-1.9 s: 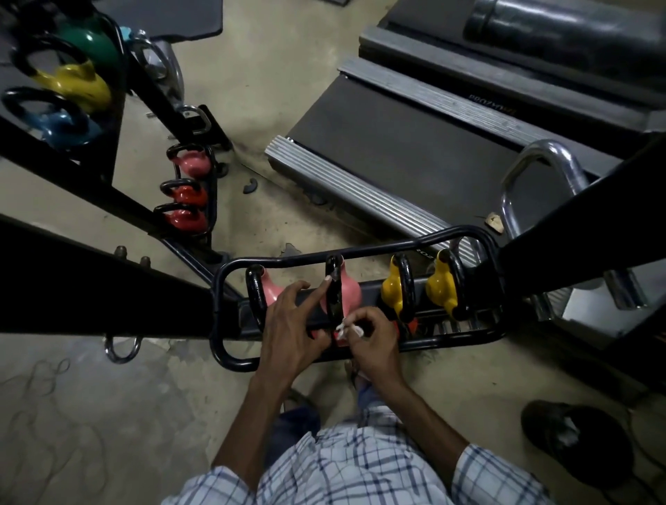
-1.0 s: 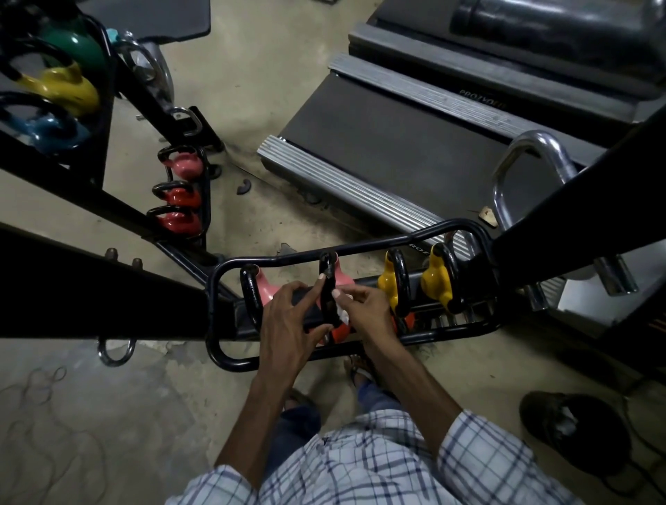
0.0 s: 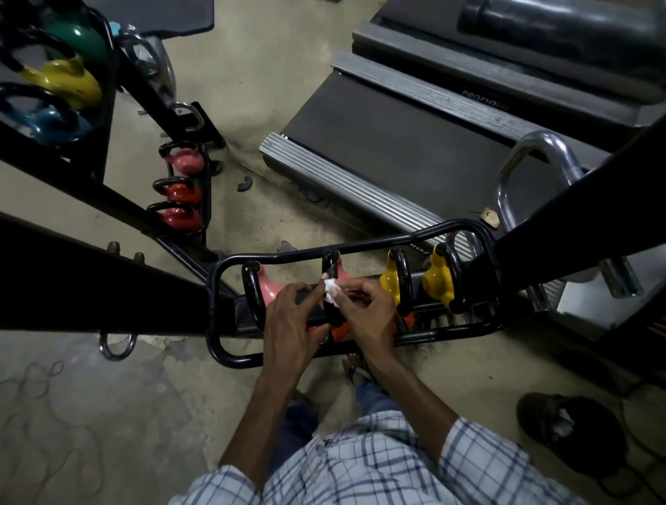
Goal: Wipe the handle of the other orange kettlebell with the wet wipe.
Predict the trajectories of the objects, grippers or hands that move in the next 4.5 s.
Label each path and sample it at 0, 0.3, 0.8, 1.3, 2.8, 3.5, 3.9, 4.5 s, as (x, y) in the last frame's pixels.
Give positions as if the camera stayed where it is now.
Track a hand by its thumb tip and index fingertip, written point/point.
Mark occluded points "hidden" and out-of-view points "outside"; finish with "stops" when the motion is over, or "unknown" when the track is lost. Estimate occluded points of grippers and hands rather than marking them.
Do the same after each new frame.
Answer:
white wet wipe: (332, 291) (339, 268) (335, 265) (322, 250) (322, 253) (330, 304) (340, 323) (347, 310)
left hand: (327, 330)/(321, 278) (331, 329)/(321, 272) (330, 328)/(321, 276) (337, 329)/(329, 277) (340, 316)/(308, 261) (337, 321)/(328, 256) (328, 319)/(331, 255) (334, 323)/(328, 257)
right hand: (335, 289)/(340, 285) (340, 265)/(341, 261) (339, 267)/(335, 254) (321, 253)/(333, 247) (315, 250)/(327, 253) (332, 309)/(335, 309) (344, 325)/(341, 325) (332, 304)/(328, 305)

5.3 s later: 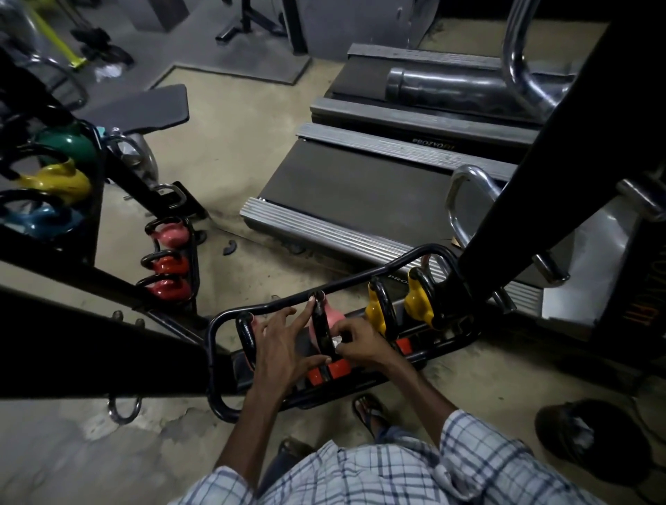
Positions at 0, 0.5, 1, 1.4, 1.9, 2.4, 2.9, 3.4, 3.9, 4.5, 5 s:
white wet wipe: (337, 339) (338, 339) (329, 304) (330, 305) (322, 281) (312, 289) (312, 294) (322, 312) (334, 331) (335, 355) (342, 337)
left hand: (332, 361)/(309, 295) (331, 362)/(309, 297) (332, 360)/(308, 295) (332, 361)/(310, 295) (333, 358)/(309, 293) (333, 358)/(308, 296) (340, 352)/(315, 294) (339, 349)/(303, 307) (335, 349)/(316, 300) (333, 360)/(316, 297) (334, 362)/(314, 300)
right hand: (332, 346)/(325, 346) (330, 343)/(330, 350) (330, 311)/(324, 311) (324, 311)/(322, 311) (318, 283)/(320, 288) (304, 278)/(322, 294) (311, 300)/(318, 291) (316, 294)/(318, 293) (321, 335)/(321, 332) (338, 355)/(339, 349) (340, 334)/(340, 332)

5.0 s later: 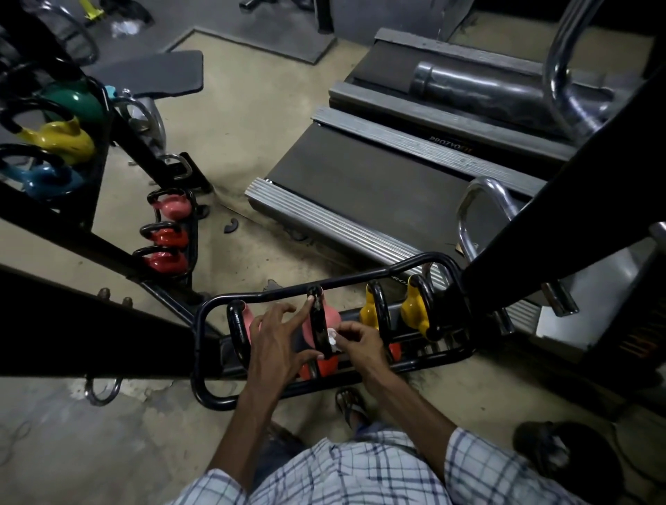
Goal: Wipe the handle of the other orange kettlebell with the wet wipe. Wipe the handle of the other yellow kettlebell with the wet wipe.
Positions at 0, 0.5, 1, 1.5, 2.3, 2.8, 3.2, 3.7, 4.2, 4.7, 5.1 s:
white wet wipe: (333, 337) (360, 318) (389, 287) (369, 277) (376, 314) (388, 349) (393, 335) (389, 338) (388, 324) (389, 303) (386, 289)
left hand: (322, 362)/(308, 297) (331, 362)/(320, 297) (381, 357)/(379, 306) (384, 349)/(379, 309) (385, 340)/(367, 292) (370, 352)/(372, 295) (381, 348)/(371, 294) stops
right hand: (331, 335)/(332, 332) (360, 313)/(361, 311) (388, 288)/(384, 282) (372, 276)/(374, 276) (381, 311)/(380, 307) (395, 351)/(395, 346) (395, 333)/(396, 326) (388, 333)/(383, 321) (386, 326)/(381, 311) (378, 305)/(377, 301) (386, 291)/(390, 286)

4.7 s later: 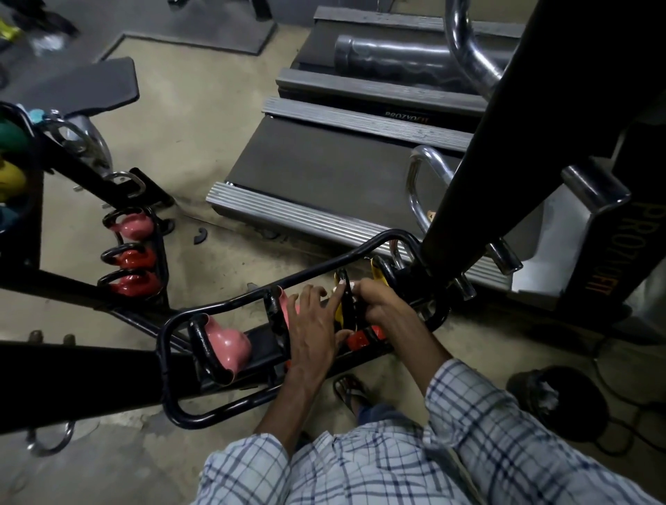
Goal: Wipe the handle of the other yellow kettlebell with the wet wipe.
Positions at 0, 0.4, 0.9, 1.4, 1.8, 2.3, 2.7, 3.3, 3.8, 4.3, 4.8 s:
white wet wipe: (354, 288) (350, 274) (335, 277) (340, 274) (365, 271) (381, 271) (382, 267) (381, 261) (358, 278) (336, 267) (334, 270)
yellow kettlebell with black handle: (343, 302) (343, 302) (343, 302) (354, 301) (377, 300) (366, 301) (366, 299) (363, 296) (346, 298) stops
left hand: (351, 332)/(336, 282) (349, 334)/(336, 282) (346, 333)/(340, 292) (355, 337)/(339, 308) (372, 323)/(368, 319) (394, 293)/(386, 287) (404, 290)/(388, 294) (399, 295)/(386, 292) (357, 291)/(347, 292) (363, 318)/(348, 282) (362, 315)/(342, 285)
right hand: (344, 292)/(342, 289) (350, 276)/(353, 271) (331, 275)/(338, 261) (341, 273)/(340, 270) (365, 269)/(367, 265) (381, 266)/(382, 263) (382, 263)/(381, 259) (384, 258)/(382, 255) (362, 274)/(363, 270) (338, 265)/(342, 266) (332, 274)/(335, 271)

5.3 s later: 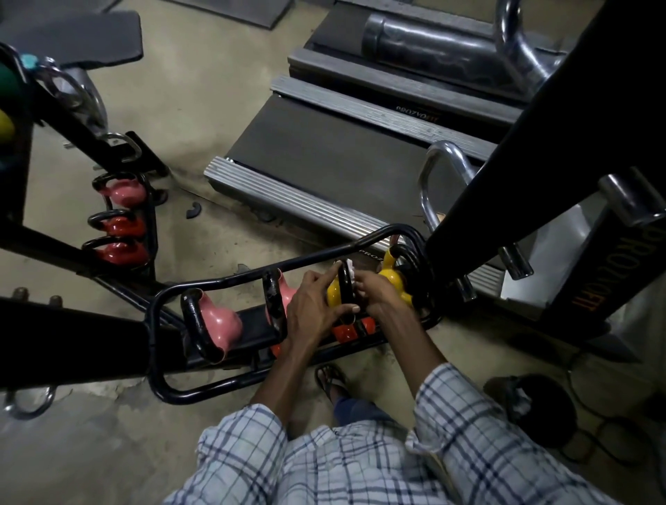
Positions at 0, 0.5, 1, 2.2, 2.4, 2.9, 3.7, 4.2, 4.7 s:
white wet wipe: (351, 271) (346, 303) (368, 312) (392, 264) (384, 254) (382, 256) (391, 265) (396, 262) (392, 308)
yellow kettlebell with black handle: (398, 279) (398, 279) (398, 279) (388, 280) (381, 277) (382, 280) stops
left hand: (358, 307)/(338, 259) (336, 284)/(339, 256) (355, 295)/(343, 259) (395, 293)/(388, 284) (392, 289)/(380, 278) (399, 294)/(382, 268) (394, 302)/(384, 255) (392, 308)/(384, 257) (384, 312)/(384, 252)
right hand: (347, 267)/(347, 278) (346, 301)/(356, 302) (370, 311)/(373, 306) (399, 265)/(398, 263) (390, 256)/(389, 254) (386, 256)/(389, 256) (392, 267)/(395, 265) (396, 267)/(396, 265) (395, 313)/(400, 311)

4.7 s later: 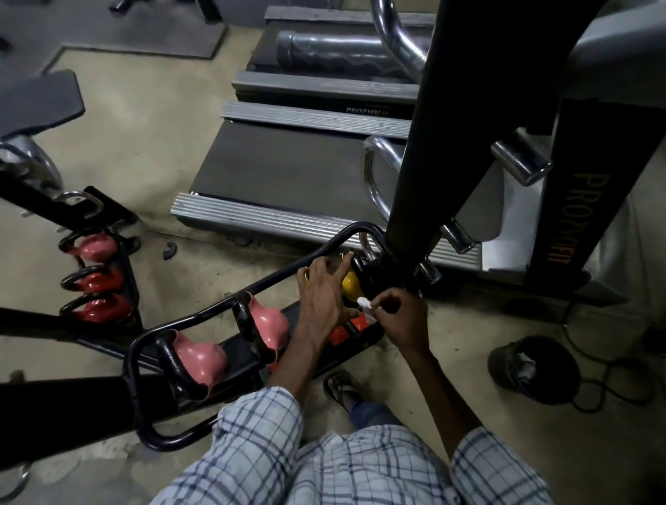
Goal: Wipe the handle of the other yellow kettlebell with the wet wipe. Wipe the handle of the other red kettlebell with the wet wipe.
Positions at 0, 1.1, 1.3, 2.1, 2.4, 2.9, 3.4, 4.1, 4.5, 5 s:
white wet wipe: (365, 305) (367, 263) (353, 249) (360, 287) (360, 298) (365, 301) (313, 420) (274, 356) (270, 340) (271, 337)
left hand: (359, 311)/(346, 253) (364, 306)/(348, 253) (362, 307)/(347, 254) (362, 301)/(349, 255) (359, 306)/(350, 250) (338, 306)/(328, 259) (275, 452)/(269, 419) (294, 388)/(277, 363) stops
right hand: (369, 310)/(373, 307) (368, 268)/(366, 262) (357, 251)/(360, 243) (358, 289)/(360, 283) (358, 302)/(366, 302) (361, 305)/(370, 292) (314, 424)/(316, 413) (272, 357)/(274, 354) (271, 339)/(270, 339) (272, 337)/(272, 335)

